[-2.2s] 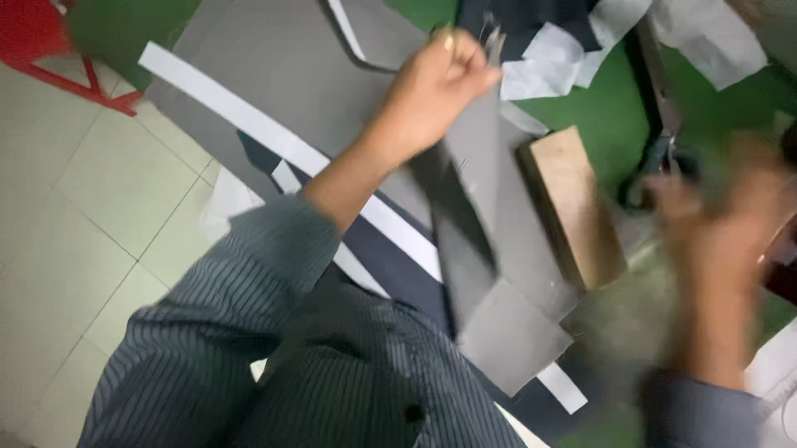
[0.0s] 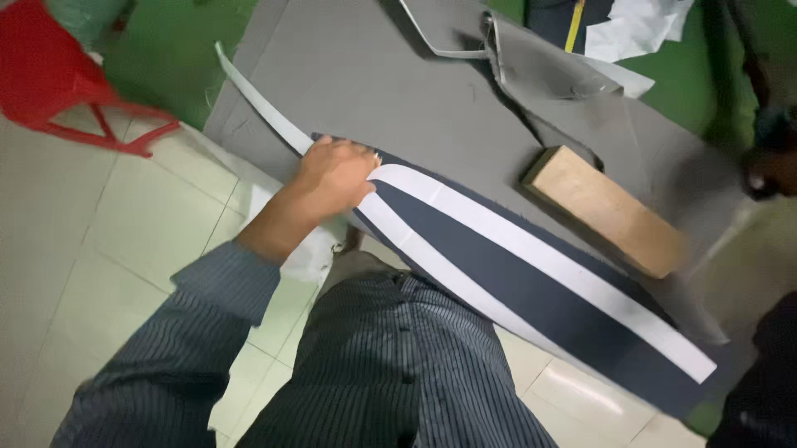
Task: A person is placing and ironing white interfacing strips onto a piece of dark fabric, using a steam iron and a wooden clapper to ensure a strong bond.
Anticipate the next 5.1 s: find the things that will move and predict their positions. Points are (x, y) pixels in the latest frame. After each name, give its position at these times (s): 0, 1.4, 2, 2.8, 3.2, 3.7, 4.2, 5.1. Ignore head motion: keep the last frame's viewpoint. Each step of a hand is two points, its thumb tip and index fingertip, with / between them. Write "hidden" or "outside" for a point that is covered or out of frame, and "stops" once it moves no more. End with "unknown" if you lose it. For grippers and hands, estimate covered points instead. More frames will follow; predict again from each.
wooden clapper block: (605, 210) (605, 210) (605, 210) (689, 135) (711, 150) stops
large tailor's scissors: (762, 112) (460, 258) (786, 112) (777, 93) stops
grey pressing cloth: (585, 131) (585, 131) (585, 131) (558, 145) (534, 150) (424, 261) (462, 284) (470, 236)
white interfacing strip: (467, 289) (422, 277) stops
white interfacing offcuts: (264, 106) (255, 77) hidden hidden hidden hidden hidden hidden
left hand: (369, 189)/(366, 179) (413, 75)/(420, 84) (444, 91)/(431, 102) (487, 100)/(484, 99) (523, 60)/(498, 55) (273, 220)/(277, 208) (316, 204)/(325, 202) (437, 234)/(423, 183)
right hand: (764, 187)/(775, 175) (461, 338)/(465, 316) (746, 199)/(790, 180) (660, 193)/(717, 153) (558, 150)/(610, 50) (549, 335)/(586, 330) (590, 329)/(627, 362) unknown

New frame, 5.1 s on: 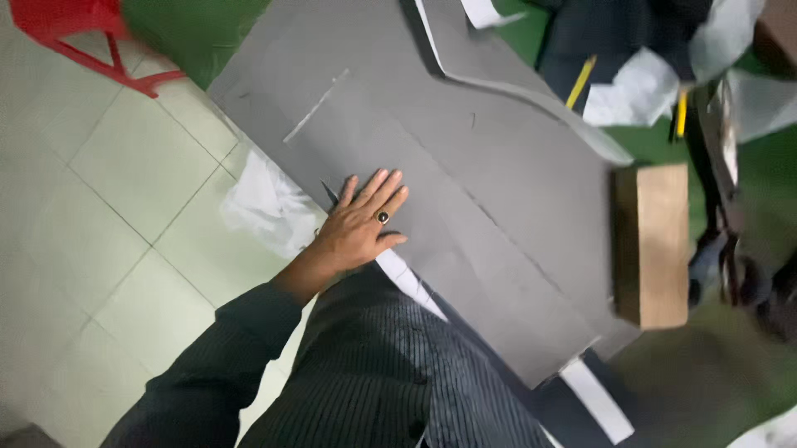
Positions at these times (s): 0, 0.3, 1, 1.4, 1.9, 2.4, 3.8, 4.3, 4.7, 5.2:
steam iron: hidden hidden (442, 245) (435, 245) (441, 249) (435, 245) (353, 195) (311, 188) (318, 189) (320, 186)
left hand: (406, 244)/(408, 194) (365, 148)/(348, 117) (347, 207)/(350, 189) (358, 198)/(366, 157) (360, 196)/(371, 157) (366, 208)/(373, 164) (322, 187)/(296, 138) (300, 165)/(290, 133) (313, 182)/(313, 161) (307, 208)/(306, 212)

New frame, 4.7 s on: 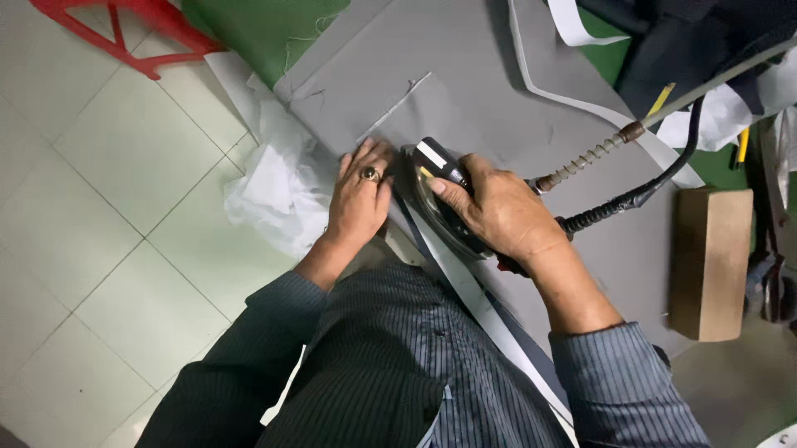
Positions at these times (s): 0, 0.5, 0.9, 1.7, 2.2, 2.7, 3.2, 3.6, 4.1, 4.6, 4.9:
steam iron: (458, 199) (458, 195) (454, 190) (453, 180) (450, 179) (452, 189) (443, 210) (443, 200) (443, 188) stops
left hand: (390, 185)/(392, 164) (380, 212)/(377, 215) (403, 207)/(397, 199) (405, 213)/(403, 214) (388, 206)/(378, 209) (396, 178)/(388, 135) (388, 176)/(386, 136) stops
right hand: (433, 185)/(462, 192) (433, 179)/(462, 179) (430, 171)/(461, 177) (427, 158)/(459, 164) (427, 158)/(458, 163) (429, 170)/(463, 173) (421, 194)/(456, 198) (423, 185)/(457, 191) (422, 167)/(457, 178) stops

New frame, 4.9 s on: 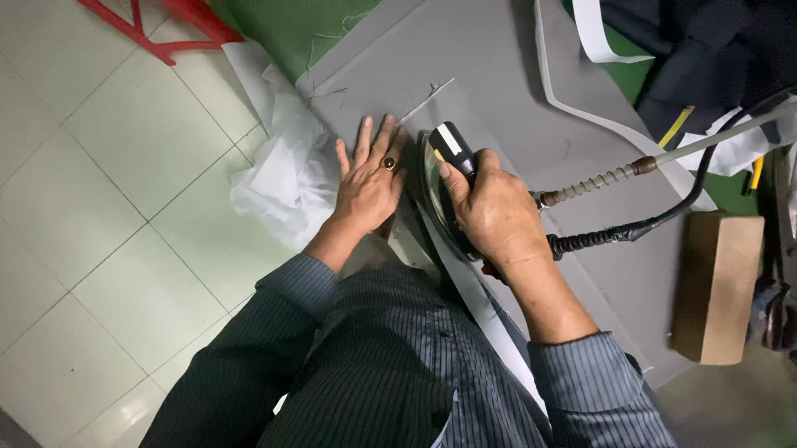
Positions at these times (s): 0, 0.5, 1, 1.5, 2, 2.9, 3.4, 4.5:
steam iron: (464, 190) (465, 191) (465, 190) (470, 194) (472, 193) (500, 235) (490, 218) (484, 150)
left hand: (404, 177)/(404, 139) (404, 179)/(405, 139) (405, 179)/(405, 139) (452, 246)/(436, 221) (463, 244)/(443, 229) (436, 176)/(430, 134) (421, 173)/(418, 127) (417, 170)/(403, 125)
right hand: (444, 168)/(476, 185) (445, 170)/(476, 183) (442, 170)/(474, 182) (443, 168)/(469, 181) (445, 168)/(471, 180) (478, 212)/(501, 226) (471, 193)/(499, 207) (470, 109)/(499, 129)

